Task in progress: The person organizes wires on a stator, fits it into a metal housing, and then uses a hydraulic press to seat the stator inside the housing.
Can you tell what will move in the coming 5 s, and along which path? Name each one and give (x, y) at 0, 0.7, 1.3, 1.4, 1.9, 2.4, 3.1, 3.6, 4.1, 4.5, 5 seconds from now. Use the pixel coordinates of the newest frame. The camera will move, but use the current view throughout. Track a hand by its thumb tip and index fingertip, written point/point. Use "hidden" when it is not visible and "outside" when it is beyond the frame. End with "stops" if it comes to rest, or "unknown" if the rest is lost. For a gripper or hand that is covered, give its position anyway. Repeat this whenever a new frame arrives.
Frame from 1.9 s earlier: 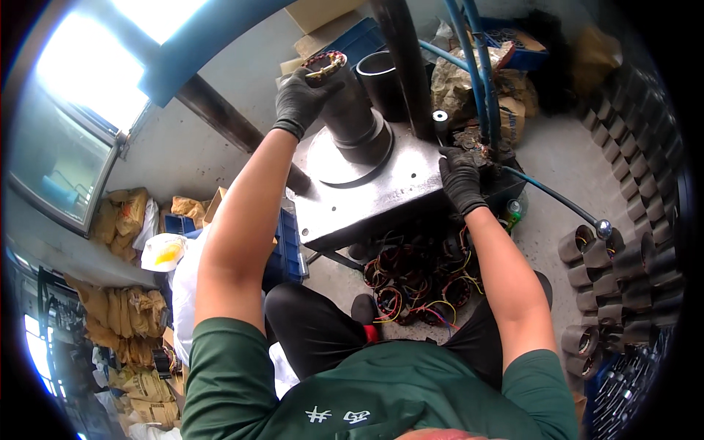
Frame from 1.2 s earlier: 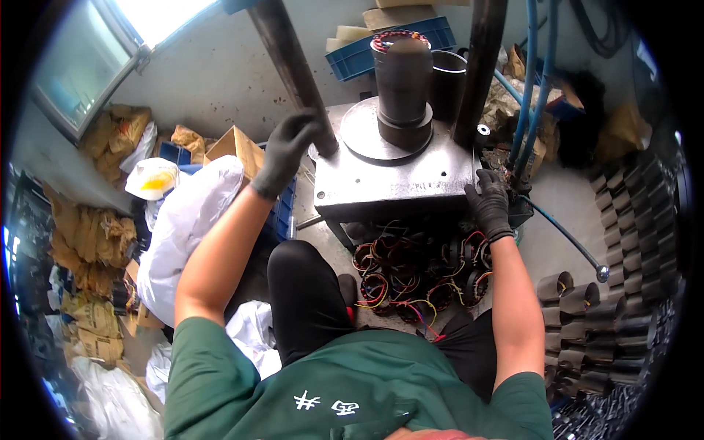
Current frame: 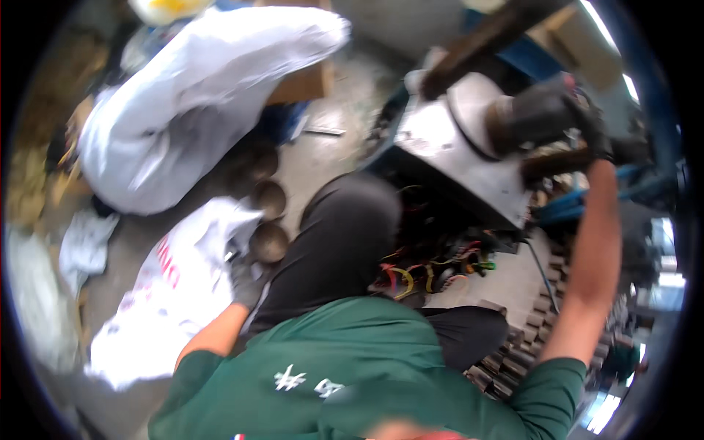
shiny steel cylindrical housing: (269, 242) (274, 238) (304, 139) (349, 100) (581, 68) (600, 86) (598, 88) (602, 97) stops
blue press lever with chrome knob: (542, 269) (542, 269) (542, 269) (566, 263) (566, 269) (565, 286) (563, 285) (554, 289) (531, 292) (530, 287) (529, 294)
left hand: (269, 270)/(257, 258) (280, 261)/(270, 244) (274, 148)/(264, 148) (302, 108)/(293, 107) (568, 41)/(552, 33) (615, 64)/(596, 48) (613, 75)/(588, 49) (616, 91)/(596, 60) (533, 121)/(524, 88) (497, 142)/(500, 109) (504, 151)/(510, 111)
right hand: (565, 97)/(571, 88) (584, 262)/(591, 238) (584, 297)/(596, 298) (597, 275)/(610, 280) (598, 275)/(609, 283) (604, 296)/(604, 292) (602, 291)/(602, 287) (580, 302)/(582, 295) (519, 339)/(520, 334) (515, 344)/(516, 341) (517, 347)/(516, 346)

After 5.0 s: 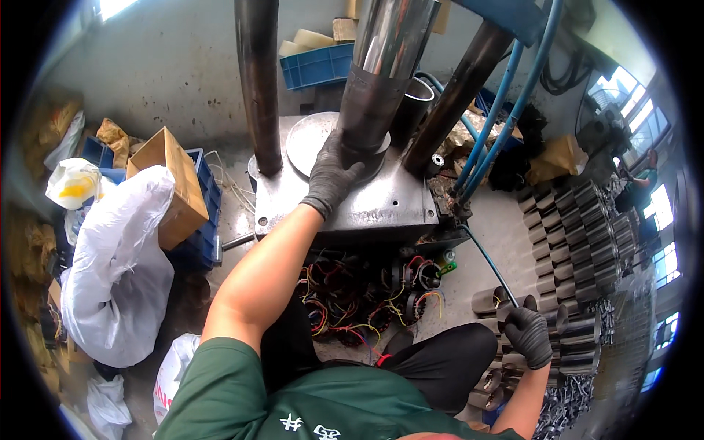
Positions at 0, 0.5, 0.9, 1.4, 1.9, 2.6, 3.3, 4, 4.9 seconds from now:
blue press lever with chrome knob: (492, 265) (495, 257) (497, 259) (514, 235) (493, 261) stops
right hand: (511, 321)/(509, 321) (521, 312)/(516, 306) (524, 313)/(515, 302) (563, 217)/(574, 194) (513, 314)/(512, 306) (513, 319)/(508, 317) (512, 317)/(506, 309) (503, 326)/(504, 327) (511, 319)/(504, 311)

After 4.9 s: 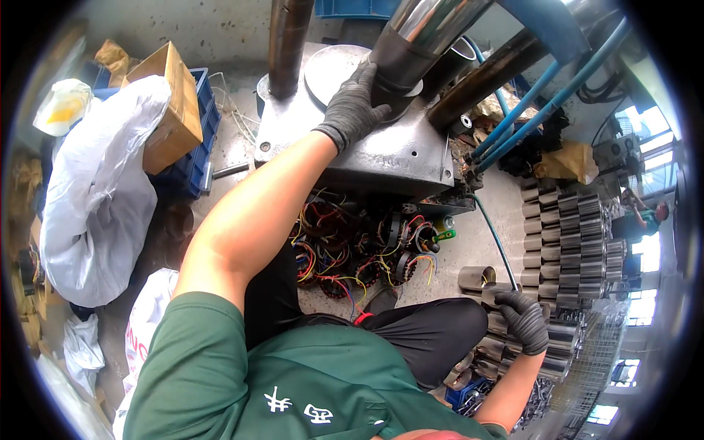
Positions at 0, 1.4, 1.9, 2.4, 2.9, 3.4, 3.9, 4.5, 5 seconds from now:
blue press lever with chrome knob: (498, 242) (501, 238) (501, 233) (501, 235) (536, 204) (538, 194) (536, 193) (539, 201) (513, 228)
right hand: (505, 306)/(500, 296) (517, 297)/(510, 289) (523, 290)/(519, 277) (522, 293)/(515, 282) (607, 193)/(607, 175) (598, 157)/(599, 152) (594, 153)/(592, 161) (592, 175)/(593, 169) (542, 238)/(551, 218)

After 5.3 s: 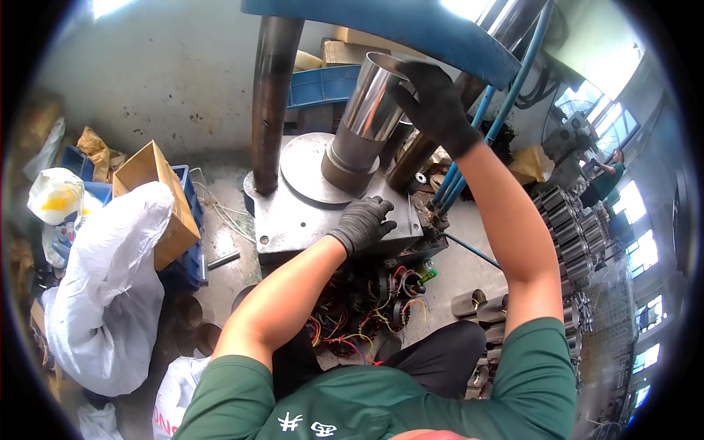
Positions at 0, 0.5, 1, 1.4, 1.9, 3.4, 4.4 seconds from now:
shiny steel cylindrical housing: (378, 98) (403, 124) (405, 258) (395, 262) (413, 283) (439, 368) (467, 354)
dark metal guide sleeve: (354, 150) (358, 151) (381, 203) (347, 189) (358, 200) (329, 191) (322, 182)
wound stator with colored wires: hidden hidden hidden hidden hidden (447, 365) (470, 354)
left hand: (392, 225)/(389, 208) (386, 196)/(372, 169) (374, 204)/(375, 191) (376, 179)/(369, 178) (394, 180)/(377, 172) (370, 157)/(360, 156) (362, 151)/(349, 151)
right hand: (393, 92)/(399, 72) (406, 150)/(386, 123) (427, 276)/(409, 245) (415, 275)/(398, 257) (432, 292)/(417, 282) (431, 371)/(430, 372) (447, 363)/(449, 359)

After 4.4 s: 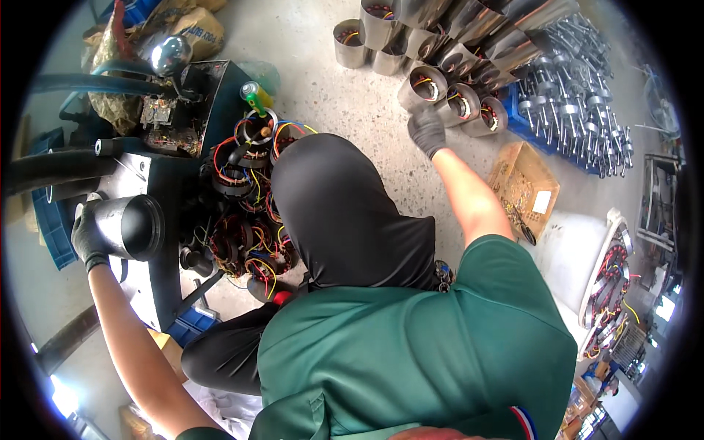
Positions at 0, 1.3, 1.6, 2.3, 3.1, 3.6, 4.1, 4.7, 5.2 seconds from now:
dark metal guide sleeve: (124, 225) (142, 215) (136, 210) (109, 204) (66, 225) (67, 222) (73, 275) stops
stator ring with red coils and colored leads: hidden hidden hidden hidden hidden (203, 241) (203, 241) (238, 174) (134, 288)
left hand: (89, 203)/(94, 207) (116, 242)/(107, 235) (119, 228)/(107, 225) (104, 215)/(131, 187) (85, 234)/(94, 222) (83, 259)/(87, 250) (82, 298)/(86, 287) (85, 278)/(89, 260) (109, 266)/(117, 245)
right hand: (412, 120)/(410, 113) (369, 89)/(367, 71) (169, 236)/(167, 212) (108, 235)/(104, 221) (56, 234)/(55, 216) (50, 244)/(50, 224) (175, 238)/(163, 245) (238, 165)/(227, 152) (123, 236)/(115, 230)

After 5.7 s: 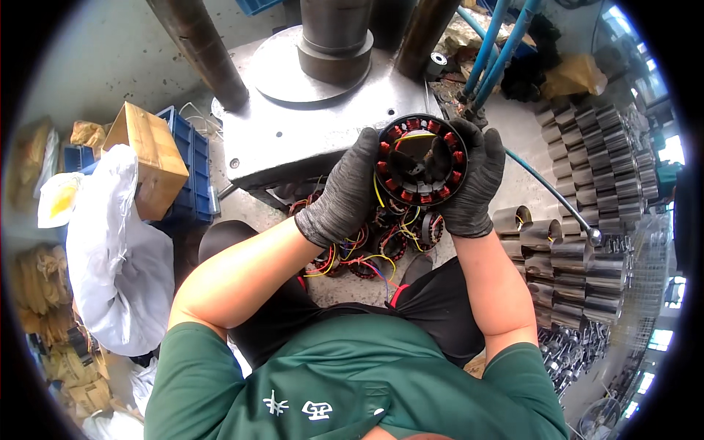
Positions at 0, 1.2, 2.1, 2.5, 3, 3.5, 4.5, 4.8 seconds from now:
stator ring with red coils and colored leads: (420, 161) (397, 157) (329, 110) (328, 111) (335, 115) (327, 106) stops
small wooden-handled brush: (445, 203) (445, 203) (445, 203) (445, 203) (447, 202) (448, 201) (427, 174) (416, 174)
left hand: (371, 123)/(411, 136) (384, 144)/(378, 127) (320, 120)/(321, 84) (326, 134)/(318, 79) (346, 135)/(335, 79) (338, 132)/(323, 77) (330, 124)/(316, 79) (328, 126)/(314, 79)
right hand: (492, 131)/(456, 125) (430, 125)/(426, 122) (435, 126)/(435, 123) (450, 187)/(455, 186) (449, 201)/(450, 200) (448, 204)/(452, 199) (441, 181)/(445, 174) (423, 173)/(423, 170)

